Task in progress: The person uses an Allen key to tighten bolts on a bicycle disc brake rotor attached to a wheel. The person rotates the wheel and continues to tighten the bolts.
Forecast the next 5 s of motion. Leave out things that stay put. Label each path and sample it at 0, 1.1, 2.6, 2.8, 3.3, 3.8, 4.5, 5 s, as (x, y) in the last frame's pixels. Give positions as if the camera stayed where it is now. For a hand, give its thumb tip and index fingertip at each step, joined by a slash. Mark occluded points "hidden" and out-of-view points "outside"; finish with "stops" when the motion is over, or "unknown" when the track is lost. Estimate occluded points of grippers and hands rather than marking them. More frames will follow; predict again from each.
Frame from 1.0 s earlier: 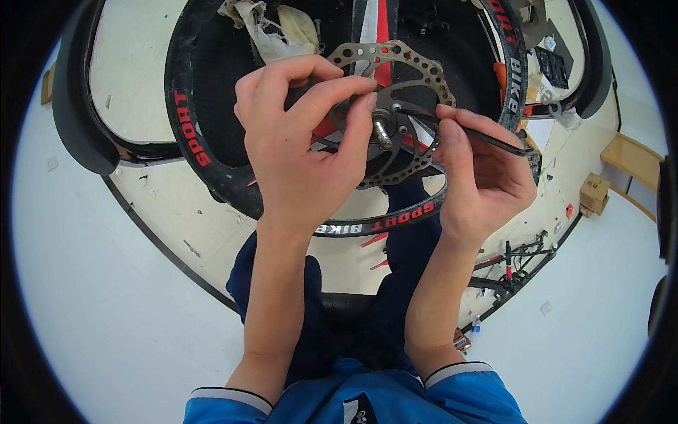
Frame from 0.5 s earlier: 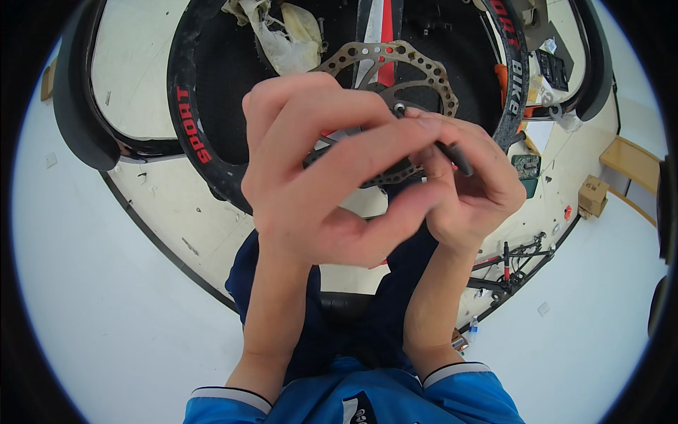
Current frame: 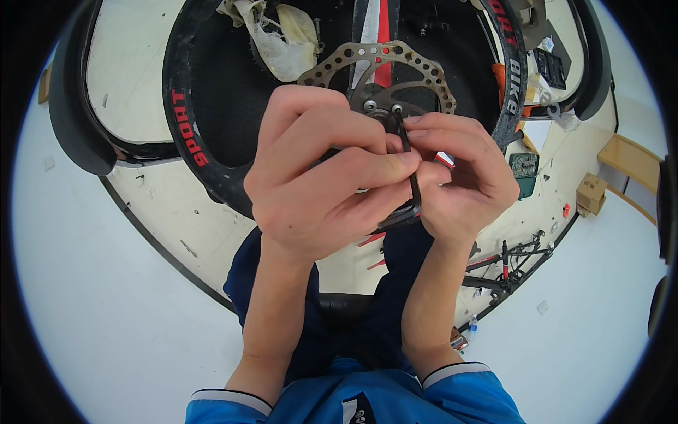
black L-shaped Allen key: (411, 170) (424, 181) (429, 193) (437, 198) (445, 211) (424, 210) (414, 211) (412, 198)
left hand: (414, 173)/(408, 150) (422, 176)/(432, 165) (420, 192)/(426, 193) (421, 198)/(445, 192) (426, 214)/(446, 200) (389, 204)/(418, 193) (394, 198)/(407, 196) (390, 197)/(412, 187)
right hand: (406, 147)/(419, 121) (408, 161)/(422, 130) (417, 188)/(421, 159) (412, 193)/(414, 163) (415, 187)/(430, 172) (410, 190)/(414, 177) (394, 191)/(407, 167) (389, 194)/(399, 161)

